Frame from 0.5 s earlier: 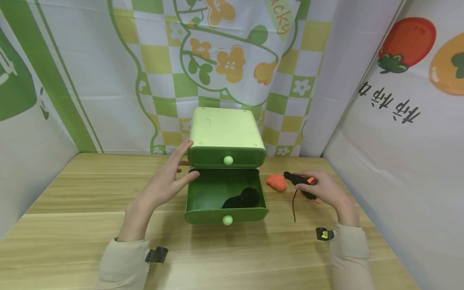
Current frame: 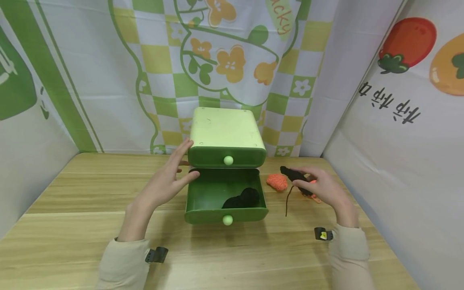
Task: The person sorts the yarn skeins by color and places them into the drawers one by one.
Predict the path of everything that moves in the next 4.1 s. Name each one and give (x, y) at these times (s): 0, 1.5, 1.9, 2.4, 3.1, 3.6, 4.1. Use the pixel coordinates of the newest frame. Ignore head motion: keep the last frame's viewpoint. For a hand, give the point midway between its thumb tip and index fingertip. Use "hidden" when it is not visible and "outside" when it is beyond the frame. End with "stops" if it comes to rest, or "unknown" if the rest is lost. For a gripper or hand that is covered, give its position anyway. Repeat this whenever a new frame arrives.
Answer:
black yarn skein: (297, 179) (282, 170) (275, 168) (260, 173) (244, 181) (239, 183) (220, 186)
right hand: (284, 174) (272, 169) (265, 168) (248, 173) (234, 184) (231, 186) (238, 181)

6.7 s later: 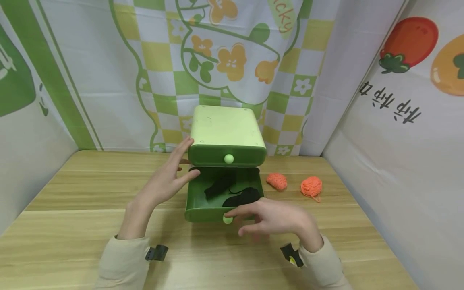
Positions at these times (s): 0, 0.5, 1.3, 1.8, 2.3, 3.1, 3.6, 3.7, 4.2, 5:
green drawer with round knob: (226, 213) (227, 213) (227, 209) (226, 200) (225, 191) (225, 179) stops
right hand: (226, 224) (225, 227) (226, 220) (225, 209) (226, 201) (229, 192) (228, 192) (228, 191) (227, 194) (222, 199)

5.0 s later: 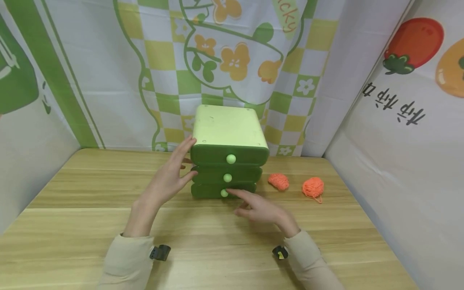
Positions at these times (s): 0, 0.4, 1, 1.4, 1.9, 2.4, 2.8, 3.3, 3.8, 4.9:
green drawer with round knob: (224, 192) (224, 192) (224, 192) (224, 192) (224, 192) (224, 192) (223, 196) (225, 206) (226, 213) (225, 226)
right hand: (224, 199) (222, 199) (220, 200) (219, 200) (220, 200) (220, 199) (221, 204) (225, 213) (226, 220) (227, 234)

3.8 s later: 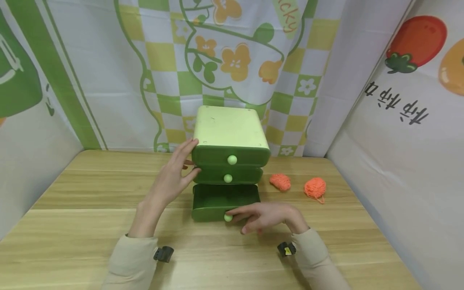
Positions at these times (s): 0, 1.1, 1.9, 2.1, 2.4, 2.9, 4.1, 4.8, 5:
green drawer with round knob: (227, 213) (226, 227) stops
right hand: (228, 221) (228, 235) (233, 225) (236, 214) (240, 202) (253, 187) (271, 169) (272, 174) (273, 175)

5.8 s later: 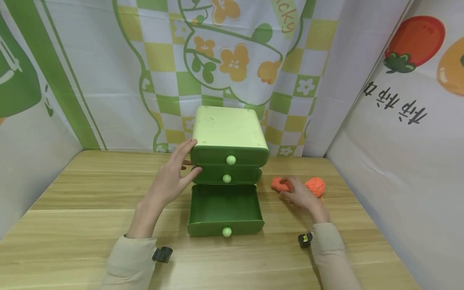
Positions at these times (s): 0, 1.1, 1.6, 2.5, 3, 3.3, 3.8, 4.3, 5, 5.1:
oblong orange yarn skein: (281, 184) (284, 190) (285, 191) (285, 176) (281, 176) (276, 177) (266, 183) (257, 189) (248, 198) (247, 199)
right hand: (274, 186) (276, 189) (277, 189) (277, 176) (273, 176) (269, 178) (261, 183) (252, 189) (244, 197) (243, 198)

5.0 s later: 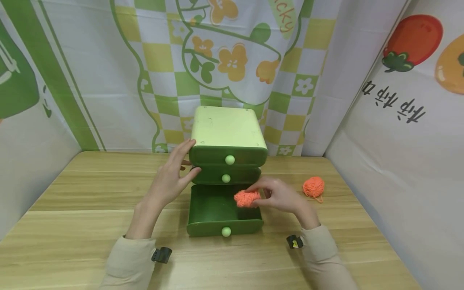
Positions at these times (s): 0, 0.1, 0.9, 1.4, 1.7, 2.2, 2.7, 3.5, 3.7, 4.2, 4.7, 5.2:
oblong orange yarn skein: (247, 198) (246, 199) (244, 204) (244, 213) stops
right hand: (243, 197) (242, 197) (240, 202) (244, 199) (249, 193) (259, 185) (273, 179) (297, 175) (298, 177) (301, 181) (303, 188) (307, 189)

